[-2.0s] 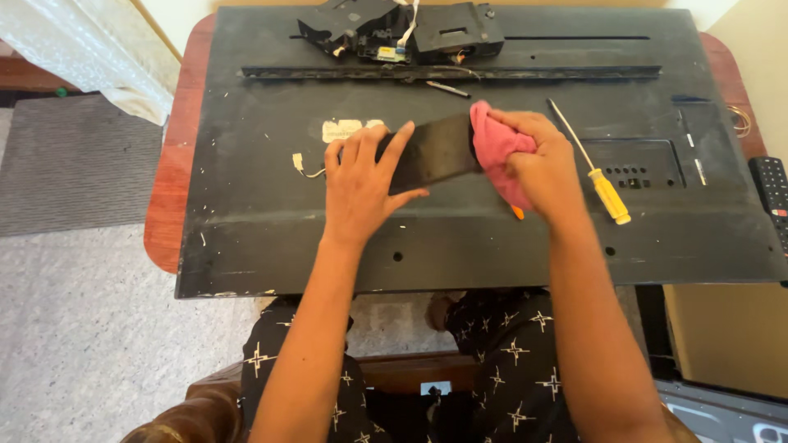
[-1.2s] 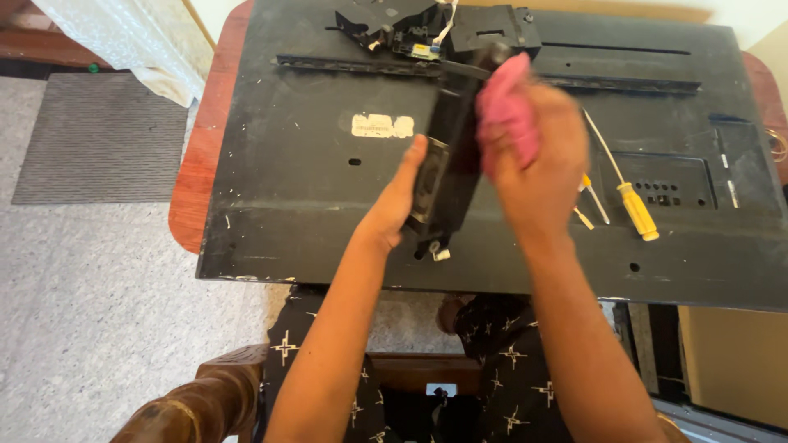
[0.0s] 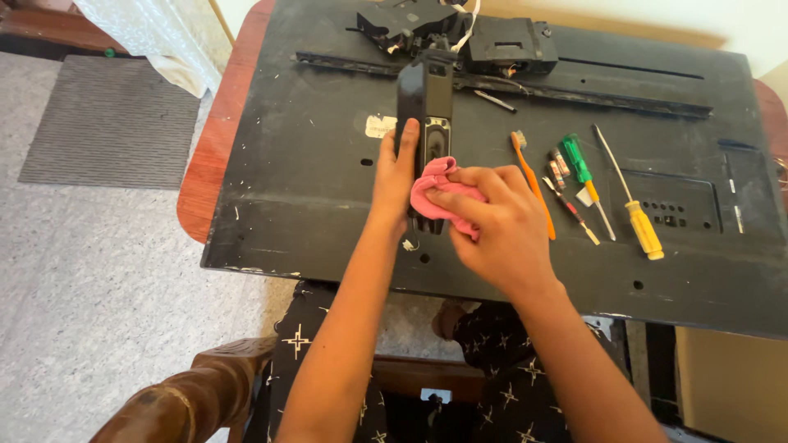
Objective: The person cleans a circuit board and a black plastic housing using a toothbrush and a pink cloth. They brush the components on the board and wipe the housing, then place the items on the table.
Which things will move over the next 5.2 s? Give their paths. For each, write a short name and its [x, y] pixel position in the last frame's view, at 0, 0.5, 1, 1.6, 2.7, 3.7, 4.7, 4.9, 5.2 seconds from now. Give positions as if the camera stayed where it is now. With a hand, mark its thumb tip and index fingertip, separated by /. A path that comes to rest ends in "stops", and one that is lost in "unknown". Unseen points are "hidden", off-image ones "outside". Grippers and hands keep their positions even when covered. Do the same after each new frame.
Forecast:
long black speaker unit: [426, 129] [439, 160] [485, 176] [480, 177] [441, 136] stops
pink cloth: [443, 197] [468, 166] [542, 129] [540, 120] [481, 177] stops
left hand: [411, 122]/[424, 128] [435, 136]/[430, 140] [470, 165]/[464, 161] [454, 163]/[471, 169] [435, 149]/[435, 118] [434, 142]/[430, 113] [424, 143]/[432, 110] [409, 140]/[433, 110] [418, 139]/[432, 113]
right hand: [458, 219]/[438, 191] [485, 186]/[475, 157] [539, 134]/[547, 103] [535, 128]/[542, 92] [474, 163]/[473, 134] stops

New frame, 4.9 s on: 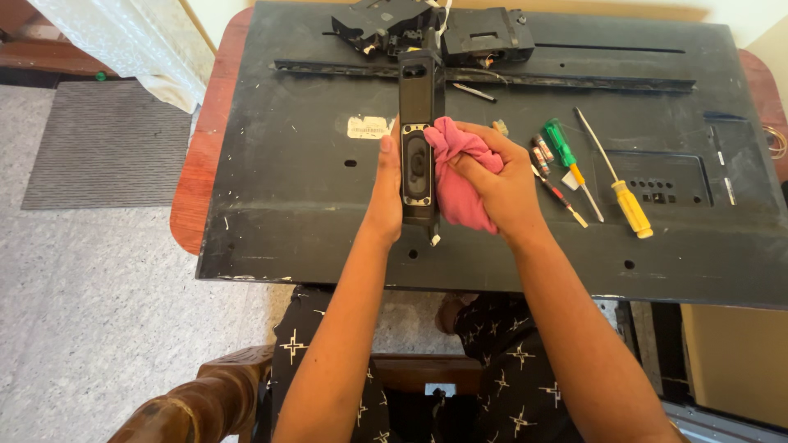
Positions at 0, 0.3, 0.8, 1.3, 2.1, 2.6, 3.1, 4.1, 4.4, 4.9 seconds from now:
long black speaker unit: [419, 135] [419, 136] [386, 119] [414, 136] [364, 143] [356, 138] [363, 139] [371, 136] [358, 127] [517, 147]
pink cloth: [461, 172] [462, 170] [401, 183] [470, 159] [430, 187] [443, 178] [447, 185] [430, 180] [402, 172] [402, 172]
left hand: [387, 138]/[411, 107] [396, 136]/[411, 110] [364, 133]/[406, 149] [391, 126]/[411, 122] [342, 143]/[376, 117] [347, 138]/[354, 134] [353, 134]/[374, 131] [365, 136]/[383, 132] [366, 133]/[348, 110] [381, 161]/[411, 142]
right hand: [454, 158]/[447, 128] [455, 158]/[449, 128] [415, 200]/[406, 164] [472, 152]/[469, 126] [433, 173]/[428, 150] [433, 155]/[432, 140] [451, 161]/[447, 141] [415, 191]/[410, 159] [482, 131]/[479, 105] [525, 220]/[561, 159]

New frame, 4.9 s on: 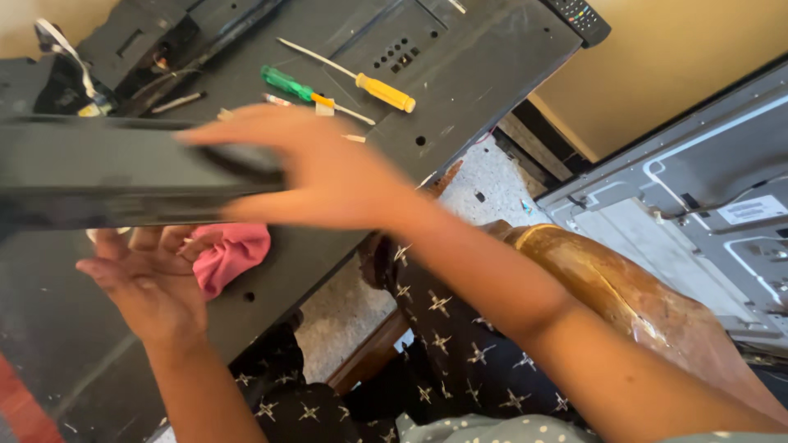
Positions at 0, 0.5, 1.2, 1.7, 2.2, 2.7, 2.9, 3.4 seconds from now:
long black speaker unit: [135, 172] [468, 230] [421, 209] [451, 212] [479, 347] hidden hidden hidden
left hand: [87, 267]/[117, 214] [30, 268]/[81, 214] outside/[61, 254] outside/[59, 245] outside/[24, 357] outside/[13, 339] outside/[61, 289] [57, 282]/[106, 260]
right hand: [238, 217]/[202, 141] [488, 259]/[486, 215] [414, 217]/[422, 193] [474, 235]/[471, 203] [566, 396]/[527, 345] [310, 284]/[307, 258] [281, 241]/[278, 217] [257, 226]/[255, 207]

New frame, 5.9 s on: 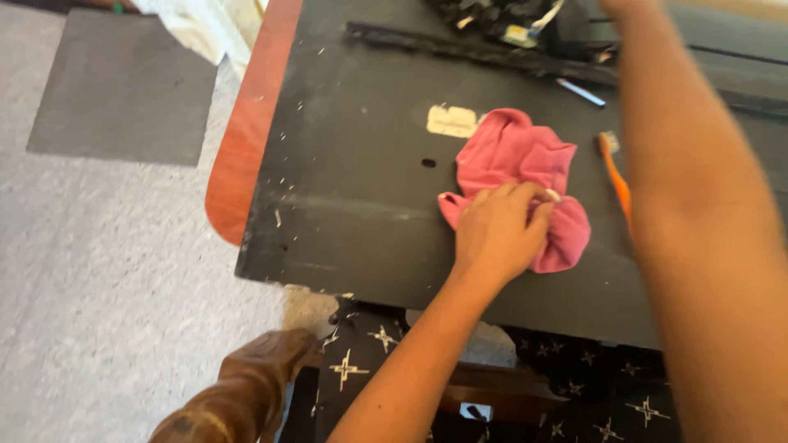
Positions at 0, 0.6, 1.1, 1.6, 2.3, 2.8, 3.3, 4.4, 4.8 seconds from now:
small circuit board with white ribbon cable: [520, 34] [535, 21] hidden [756, 372] outside hidden hidden hidden hidden
left hand: [544, 209]/[545, 197] [544, 207]/[545, 199] [570, 207]/[546, 142] [607, 233]/[605, 163] [586, 240]/[615, 201] [489, 183]/[518, 189] [519, 182]/[537, 183] [464, 163]/[483, 155] [470, 163]/[491, 156]

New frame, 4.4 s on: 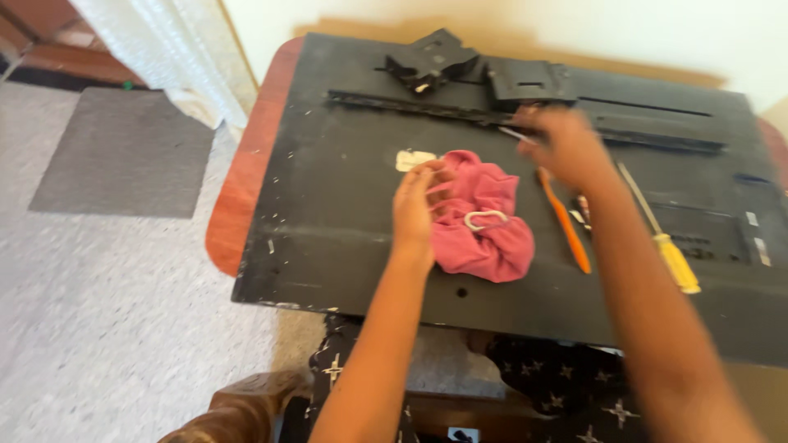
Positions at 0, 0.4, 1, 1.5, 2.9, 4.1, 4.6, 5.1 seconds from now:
long black plastic strip: [517, 121] [518, 121] [596, 116] [585, 256] outside hidden hidden hidden
black plastic housing: [529, 82] [529, 82] [529, 82] [529, 82] [529, 82] [508, 83] [521, 97] [539, 116]
left hand: [424, 173]/[439, 167] [429, 173]/[445, 168] [462, 174]/[470, 163] [558, 240]/[566, 230] [498, 200]/[505, 192] [506, 203]/[515, 200] [498, 204]/[508, 201] [481, 181]/[459, 145]
right hand: [533, 159]/[528, 130] [547, 135]/[538, 112] [613, 153]/[622, 120] [613, 325]/[639, 268] outside [530, 113]/[529, 62] unknown

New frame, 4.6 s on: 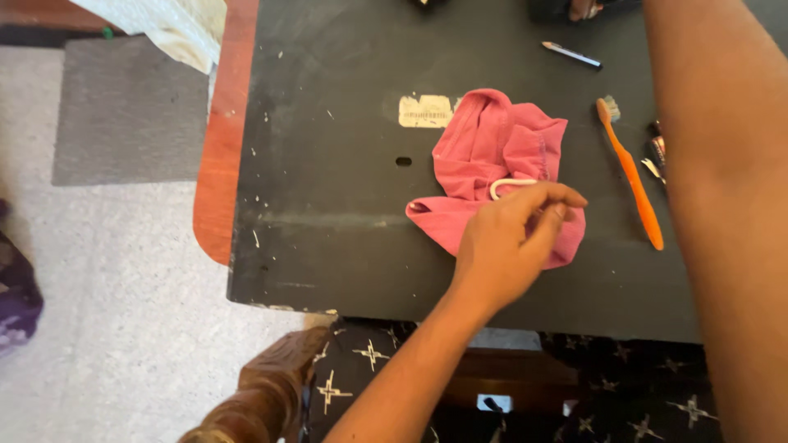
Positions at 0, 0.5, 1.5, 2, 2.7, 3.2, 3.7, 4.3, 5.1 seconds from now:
pink cloth: [499, 176] [499, 176] [499, 176] [512, 230] [609, 156] [618, 181] [625, 217] [537, 224] [510, 223]
black plastic housing: outside [633, 36] [535, 170] [473, 151] [469, 152] [528, 191] [539, 205] [488, 168] [452, 147]
left hand: [561, 204]/[576, 197] [535, 176]/[500, 110] [551, 227]/[554, 179] [368, 204]/[468, 153] [447, 210]/[478, 170] [522, 220]/[545, 185] [542, 237]/[572, 204] [475, 231]/[511, 173] [402, 190]/[465, 148]

